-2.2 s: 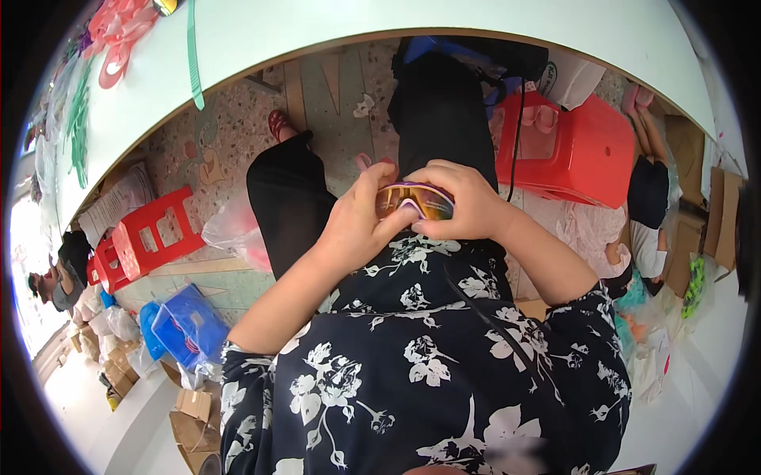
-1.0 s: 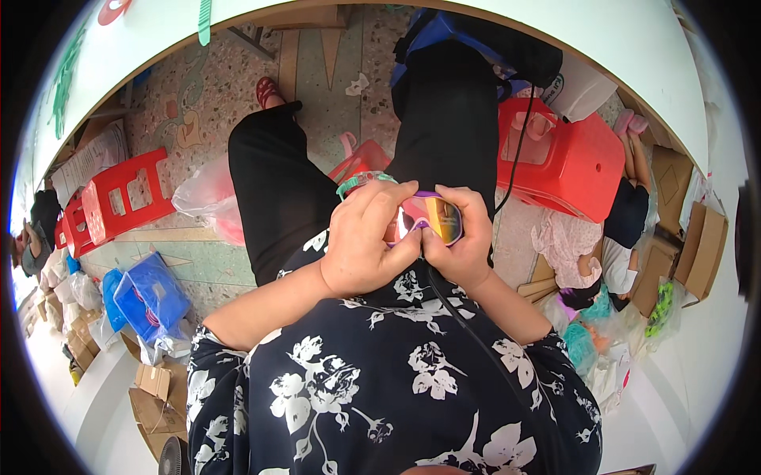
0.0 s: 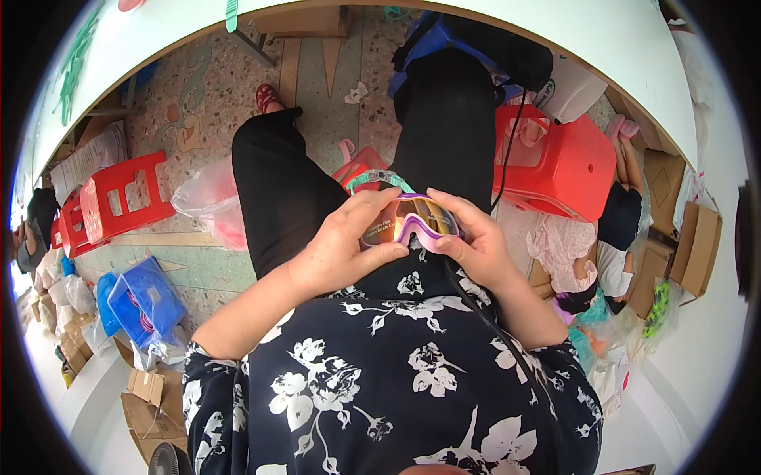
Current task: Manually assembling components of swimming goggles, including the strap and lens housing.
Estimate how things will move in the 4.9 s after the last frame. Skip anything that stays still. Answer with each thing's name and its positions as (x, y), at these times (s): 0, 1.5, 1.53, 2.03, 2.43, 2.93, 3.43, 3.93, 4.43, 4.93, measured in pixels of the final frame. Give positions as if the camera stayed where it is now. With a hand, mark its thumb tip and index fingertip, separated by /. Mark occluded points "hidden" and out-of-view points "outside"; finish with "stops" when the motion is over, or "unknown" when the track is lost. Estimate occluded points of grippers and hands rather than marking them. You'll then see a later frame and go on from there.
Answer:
purple and pink goggles with mint strap: (414, 216) (397, 122) (394, 113) (429, 186) (407, 190) (414, 197) (416, 185) (414, 186) (417, 179) (406, 178)
left hand: (402, 251)/(398, 192) (411, 173)/(382, 144) (419, 169)/(385, 137) (420, 218)/(407, 172) (400, 191)/(381, 159) (391, 181)/(386, 181) (397, 171)/(400, 153) (398, 165)/(398, 154) (408, 159)/(398, 145) (400, 173)/(377, 125)
right hand: (432, 245)/(432, 192) (405, 169)/(450, 118) (398, 177)/(438, 126) (427, 224)/(452, 140) (398, 210)/(426, 161) (405, 214)/(416, 182) (409, 213)/(419, 163) (405, 213)/(414, 167) (402, 202)/(414, 163) (408, 210)/(432, 167)

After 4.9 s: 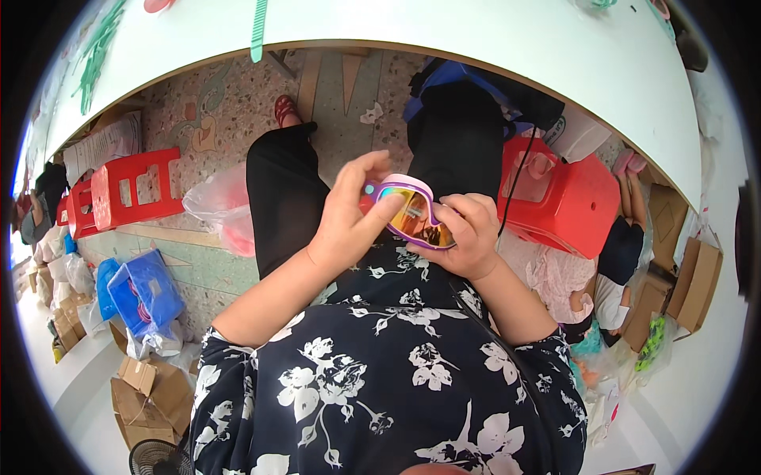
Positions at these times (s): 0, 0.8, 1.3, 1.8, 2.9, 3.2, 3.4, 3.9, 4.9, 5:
purple and pink goggles with mint strap: (411, 215) (413, 224) (416, 207) (414, 207) (421, 179) (428, 175) (495, 161) (669, 66) (654, 50) (654, 50)
left hand: (406, 211)/(388, 162) (408, 234)/(404, 193) (404, 203)/(387, 171) (402, 206)/(387, 176) (389, 167)/(391, 153) (397, 156)/(398, 151) (454, 186)/(448, 126) (380, 192)/(376, 177) (375, 191)/(367, 200) (374, 191)/(365, 200)
right hand: (411, 243)/(436, 208) (426, 237)/(434, 222) (438, 220)/(445, 189) (435, 242)/(459, 195) (449, 225)/(466, 188) (473, 223)/(484, 195) (567, 196)/(585, 179) (693, 105)/(693, 100) (625, 11)/(625, 4) outside

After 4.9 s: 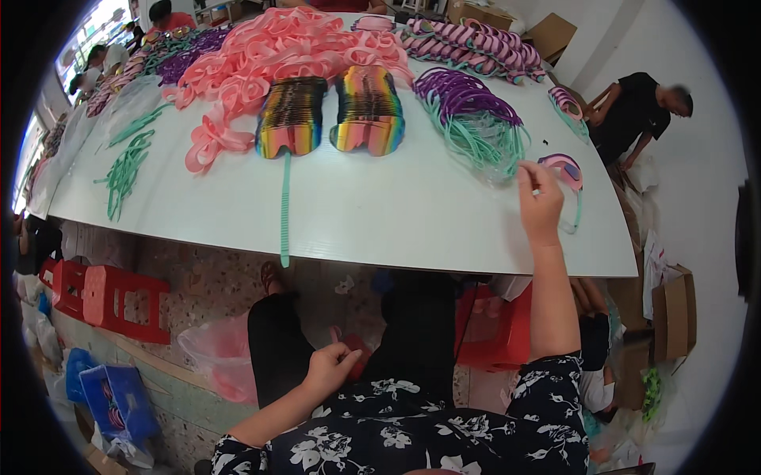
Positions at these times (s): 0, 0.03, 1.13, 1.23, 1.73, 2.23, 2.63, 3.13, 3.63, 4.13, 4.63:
rainbow mirrored lens: (366, 137) (366, 137) (361, 131) (365, 132) (363, 131) (360, 134) (307, 357) (342, 347) (341, 349) (340, 347) (355, 334)
pink silicone goggle gasket: hidden hidden (202, 148) (202, 148) (187, 141) (181, 215) (280, 330) (312, 354) (315, 345) (315, 345) (333, 335)
left hand: (357, 354)/(351, 360) (356, 353)/(349, 360) (261, 152)/(258, 136) (251, 144)/(248, 128) (173, 126)/(172, 127) (150, 185)/(165, 182) (260, 317)/(262, 318) (290, 321)/(298, 324) (296, 323)/(304, 326) (294, 322)/(304, 326) (313, 307)/(321, 312)
right hand: (528, 172)/(528, 165) (512, 170)/(512, 163) (379, 140)/(384, 117) (381, 141)/(386, 117) (378, 140)/(381, 117) (376, 151)/(384, 127) (333, 363)/(330, 341) (358, 358)/(365, 339) (355, 360)/(367, 339) (356, 358)/(366, 339) (370, 349)/(381, 328)

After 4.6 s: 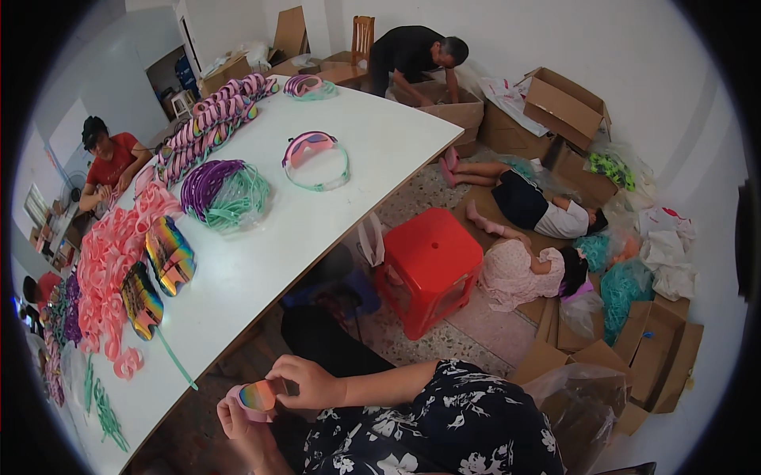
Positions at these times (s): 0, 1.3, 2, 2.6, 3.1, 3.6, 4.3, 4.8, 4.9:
rainbow mirrored lens: (263, 394) (278, 392) (277, 400) (280, 401) (280, 408) (279, 412) (277, 418) (280, 424) (280, 424)
pink silicone goggle gasket: (250, 405) (262, 397) (264, 407) (269, 407) (272, 414) (272, 416) (274, 418) (278, 425) (278, 425)
left hand: (226, 399)/(235, 398) (251, 395)/(253, 389) (250, 402)/(257, 396) (263, 414)/(259, 397) (283, 423)/(263, 400) (293, 427)/(264, 397) (291, 433)/(266, 406) (292, 446)/(270, 414) (292, 445)/(270, 413)
right hand: (281, 395)/(271, 378) (300, 390)/(282, 376) (299, 397)/(278, 384) (298, 401)/(280, 386) (302, 405)/(283, 392) (298, 408)/(283, 394) (299, 406)/(282, 391) (290, 407)/(280, 406) (289, 404)/(280, 406)

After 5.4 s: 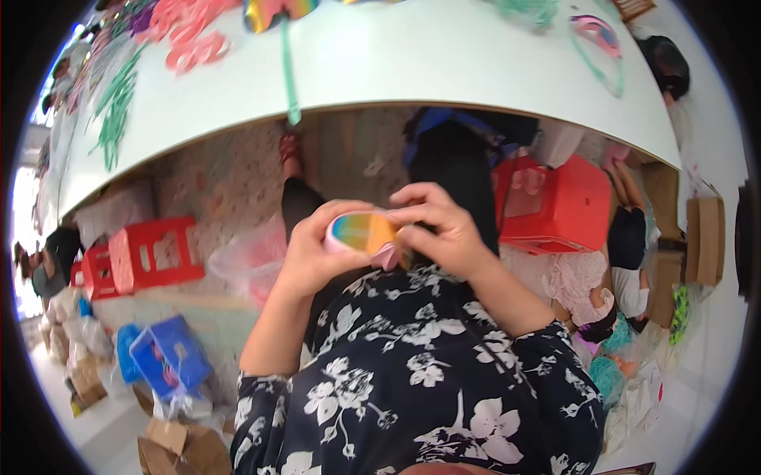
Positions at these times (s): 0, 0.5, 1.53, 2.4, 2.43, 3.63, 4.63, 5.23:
rainbow mirrored lens: (370, 234) (361, 231) (382, 230) (394, 248) (393, 246) (398, 243) (395, 247) (392, 227)
pink silicone goggle gasket: (366, 236) (356, 234) (377, 233) (387, 252) (387, 250) (400, 249) (397, 250) (396, 235)
left hand: (368, 263)/(360, 215) (356, 247)/(344, 204) (372, 253)/(366, 202) (375, 256)/(371, 233) (374, 255)/(370, 233) (383, 254)/(373, 221) (374, 252)/(366, 222) (372, 240)/(358, 211)
right hand: (395, 243)/(386, 221) (377, 260)/(366, 209) (397, 266)/(403, 224) (396, 279)/(388, 242) (395, 279)/(387, 241) (418, 214)/(395, 214) (443, 232)/(419, 228) (448, 231)/(421, 214)

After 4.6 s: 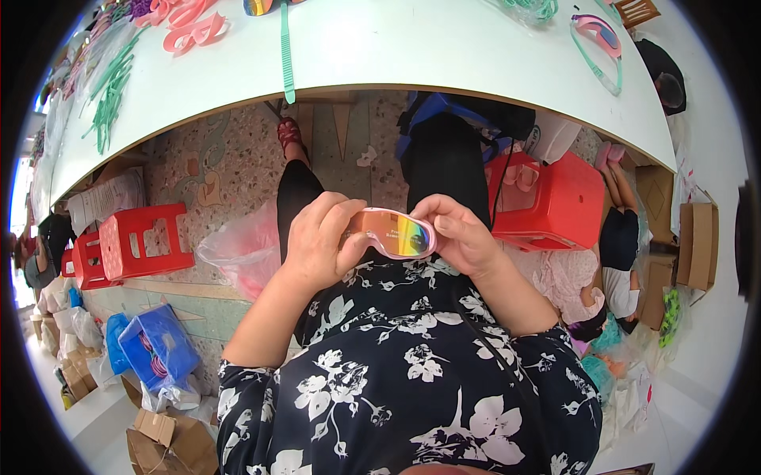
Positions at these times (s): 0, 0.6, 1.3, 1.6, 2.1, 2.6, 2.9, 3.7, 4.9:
rainbow mirrored lens: (390, 232) (388, 211) (385, 196) (387, 193) (385, 182) (391, 187) (405, 189) (429, 197) (430, 203)
pink silicone goggle gasket: (391, 235) (391, 219) (390, 202) (392, 199) (390, 185) (397, 193) (413, 193) (435, 203) (435, 207)
left hand: (367, 235)/(361, 205) (366, 223)/(353, 193) (370, 213)/(348, 189) (374, 209)/(352, 186) (374, 196)/(356, 175) (378, 204)/(366, 181) (395, 205)/(380, 180) (441, 228)/(401, 178) (445, 244)/(401, 186)
right hand: (440, 218)/(415, 213) (445, 217)/(418, 200) (438, 219)/(418, 182) (422, 238)/(425, 183) (418, 221)/(406, 188) (410, 194)/(404, 198) (413, 200)/(403, 197) (424, 216)/(428, 187) (426, 211)/(426, 190)

